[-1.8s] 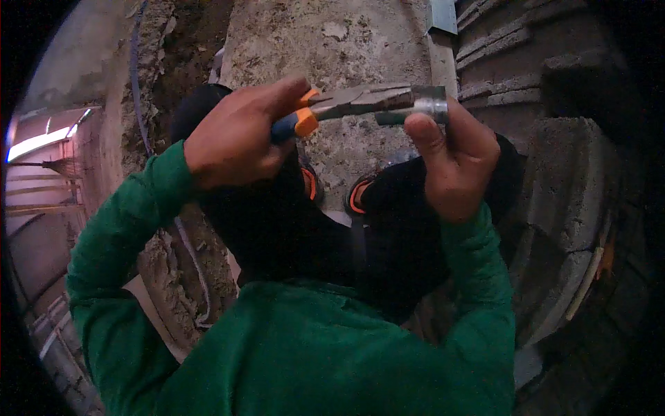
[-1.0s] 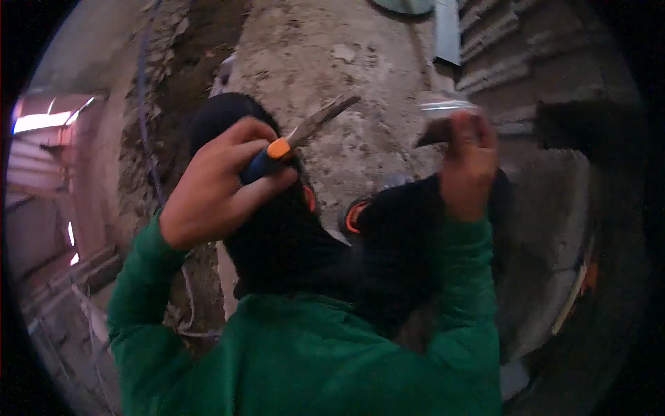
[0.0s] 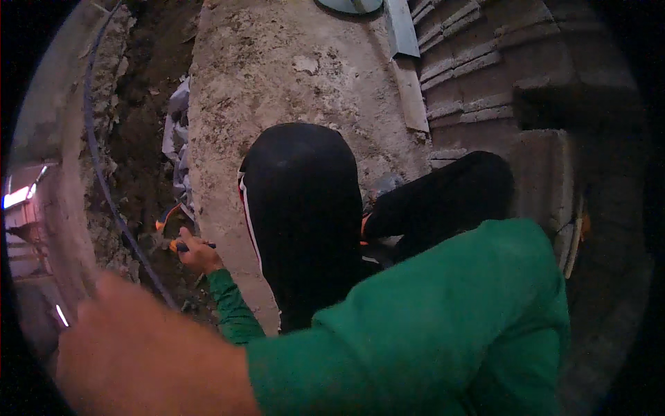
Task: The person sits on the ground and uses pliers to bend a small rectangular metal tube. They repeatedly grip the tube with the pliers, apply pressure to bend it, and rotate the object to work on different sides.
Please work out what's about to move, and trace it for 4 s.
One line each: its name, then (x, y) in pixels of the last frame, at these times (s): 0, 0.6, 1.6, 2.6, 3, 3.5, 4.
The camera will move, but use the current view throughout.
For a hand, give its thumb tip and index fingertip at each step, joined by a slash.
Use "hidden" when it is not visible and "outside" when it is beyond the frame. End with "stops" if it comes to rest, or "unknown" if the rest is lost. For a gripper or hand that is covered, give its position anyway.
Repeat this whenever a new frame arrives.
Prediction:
pliers with blue and orange handles: (169, 235) (202, 226) (187, 188) (380, 133) (356, 191) (359, 198) (332, 194)
small bent sheet-metal piece: hidden hidden (505, 76) (490, 129) (459, 187) (463, 206) (440, 214)
left hand: (173, 228)/(177, 229) (201, 230)/(200, 235) (213, 213)/(203, 189) (374, 200)/(367, 162) (321, 252)/(321, 211) (331, 248)/(323, 216) (278, 228)/(311, 193)
right hand: (71, 339)/(58, 319) outside/(97, 410) (521, 86)/(506, 62) (504, 131)/(491, 112) (476, 177)/(438, 156) (477, 199)/(450, 186) (458, 222)/(452, 199)

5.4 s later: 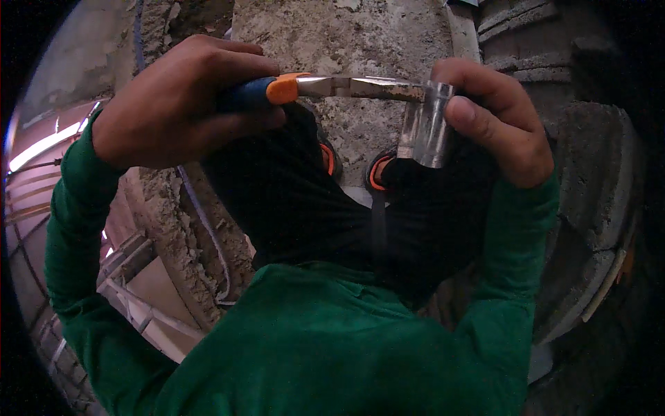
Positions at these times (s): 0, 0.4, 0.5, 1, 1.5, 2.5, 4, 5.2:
pliers with blue and orange handles: (306, 87) (306, 84) (317, 85) (301, 80) (307, 80) (353, 91) (388, 112) (435, 163)
small bent sheet-metal piece: (428, 124) (415, 118) (404, 121) (426, 108) (417, 113) (487, 40) (472, 45) (516, 69)
left hand: (264, 120)/(260, 100) (246, 104)/(272, 80) (256, 94)/(280, 72) (259, 112)/(256, 90) (253, 91)/(267, 76) (327, 152)/(330, 129) (382, 164)/(384, 132) (429, 221)/(424, 221)
right hand: (445, 113)/(420, 79) (425, 103)/(411, 84) (410, 103)/(401, 93) (452, 105)/(426, 74) (438, 112)/(424, 78) (512, 21)/(493, 40) (505, 48)/(489, 24) (530, 42)/(543, 25)

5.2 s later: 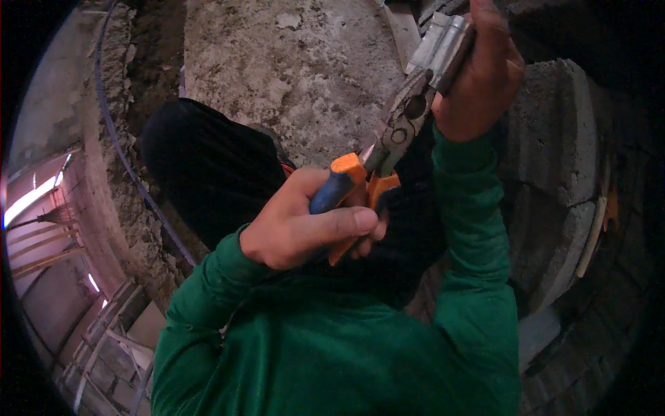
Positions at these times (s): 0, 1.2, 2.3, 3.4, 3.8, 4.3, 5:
pliers with blue and orange handles: (372, 161) (309, 128) (250, 137) (320, 157) (328, 142) (332, 131) (344, 119)
small bent sheet-metal piece: (442, 52) (405, 16) (386, 40) (425, 94) (425, 97) (425, 96) (432, 99)
left hand: (374, 215)/(375, 217) (307, 185)/(323, 156) (233, 213)/(275, 205) (325, 213)/(328, 190) (330, 186)/(334, 168) (327, 182)/(335, 163) (324, 157)/(327, 132)
right hand: (450, 22)/(462, 1) (517, 7)/outside (412, 56)/(417, 32) (523, 65)/outside (489, 56)/(415, 31) (480, 59)/(416, 40) (477, 68)/(434, 52)

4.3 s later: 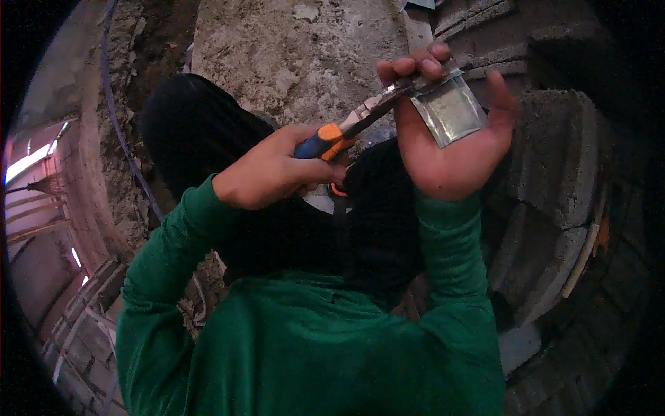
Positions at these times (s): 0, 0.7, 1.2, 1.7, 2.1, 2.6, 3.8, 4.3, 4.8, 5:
pliers with blue and orange handles: (345, 128) (357, 118) (369, 107) (356, 90) (325, 119) (351, 118) (334, 88) (332, 89) (300, 71) (303, 70)
small bent sheet-metal piece: (447, 107) (452, 111) (462, 106) (449, 65) (469, 69) (444, 68) (448, 70) (442, 68) (440, 70) (424, 81)
left hand: (335, 178)/(343, 160) (333, 152)/(338, 128) (341, 142)/(344, 112) (331, 137)/(327, 104) (327, 182)/(331, 151) (337, 180)/(347, 139) (296, 129)/(311, 96) (296, 130)/(314, 94) (243, 125)/(280, 78) (225, 115)/(270, 70)
right hand: (505, 80)/(448, 51) (499, 88)/(461, 65) (509, 85)/(469, 61) (469, 63)/(448, 44) (490, 66)/(460, 43) (470, 64)/(444, 48) (448, 74)/(446, 64) (441, 68)/(440, 59) (420, 78)/(439, 54) (400, 93)/(419, 62)

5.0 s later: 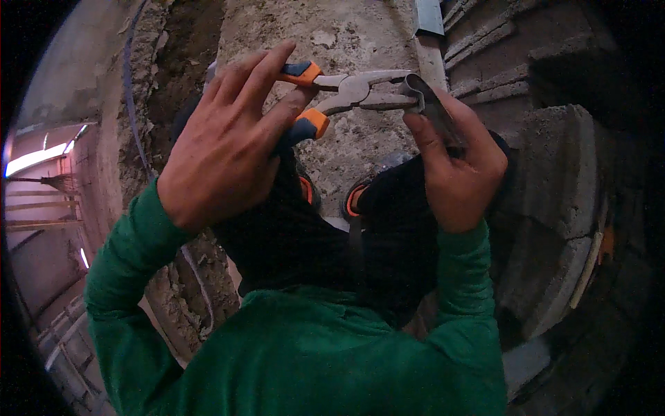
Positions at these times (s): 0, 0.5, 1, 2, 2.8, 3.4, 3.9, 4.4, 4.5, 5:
pliers with blue and orange handles: (326, 96) (329, 99) (329, 100) (333, 95) (346, 84) (330, 100) (331, 72) (348, 46) (348, 52) (322, 49)
small bent sheet-metal piece: (432, 106) (430, 104) (430, 107) (432, 103) (450, 101) (434, 112) (440, 99) (402, 113) (395, 113) (400, 107)
left hand: (255, 133)/(298, 94) (258, 135)/(297, 99) (259, 137)/(296, 102) (258, 137)/(301, 97) (289, 110)/(314, 84) (279, 123)/(305, 96) (321, 124)/(328, 96) (375, 120)/(369, 82) (369, 127)/(369, 84) (358, 130)/(363, 91)
right hand: (412, 118)/(427, 89) (413, 114)/(427, 89) (415, 113)/(428, 92) (418, 111)/(430, 89) (429, 105)/(445, 84) (419, 120)/(438, 90) (449, 96)/(431, 82) (416, 98)/(392, 91) (413, 94)/(385, 89) (395, 133)/(402, 81)

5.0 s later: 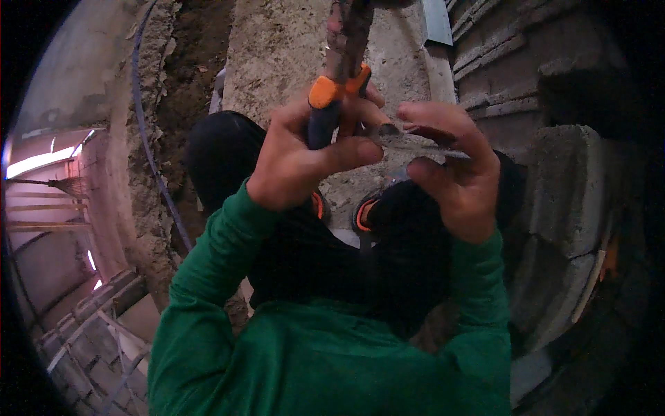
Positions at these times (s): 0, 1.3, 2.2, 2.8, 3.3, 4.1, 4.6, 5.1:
pliers with blue and orange handles: (340, 78) (301, 170) (305, 190) (307, 199) (308, 179) (305, 188) (326, 186) (370, 180)
small bent sheet-metal piece: (416, 140) (431, 203) (430, 223) (433, 233) (443, 168) (412, 154) (433, 157) (453, 169)
left hand: (375, 162)/(381, 122) (247, 181)/(264, 160) (250, 192)/(266, 176) (260, 197)/(275, 176) (274, 249)/(313, 204) (259, 253)/(276, 220) (302, 243)/(297, 217) (340, 223)/(349, 183)
right hand: (411, 166)/(419, 114) (415, 214)/(421, 188) (415, 229)/(410, 210) (417, 238)/(415, 222) (434, 162)/(443, 143) (428, 155)/(417, 135) (517, 180)/(460, 92) (512, 151)/(447, 112)

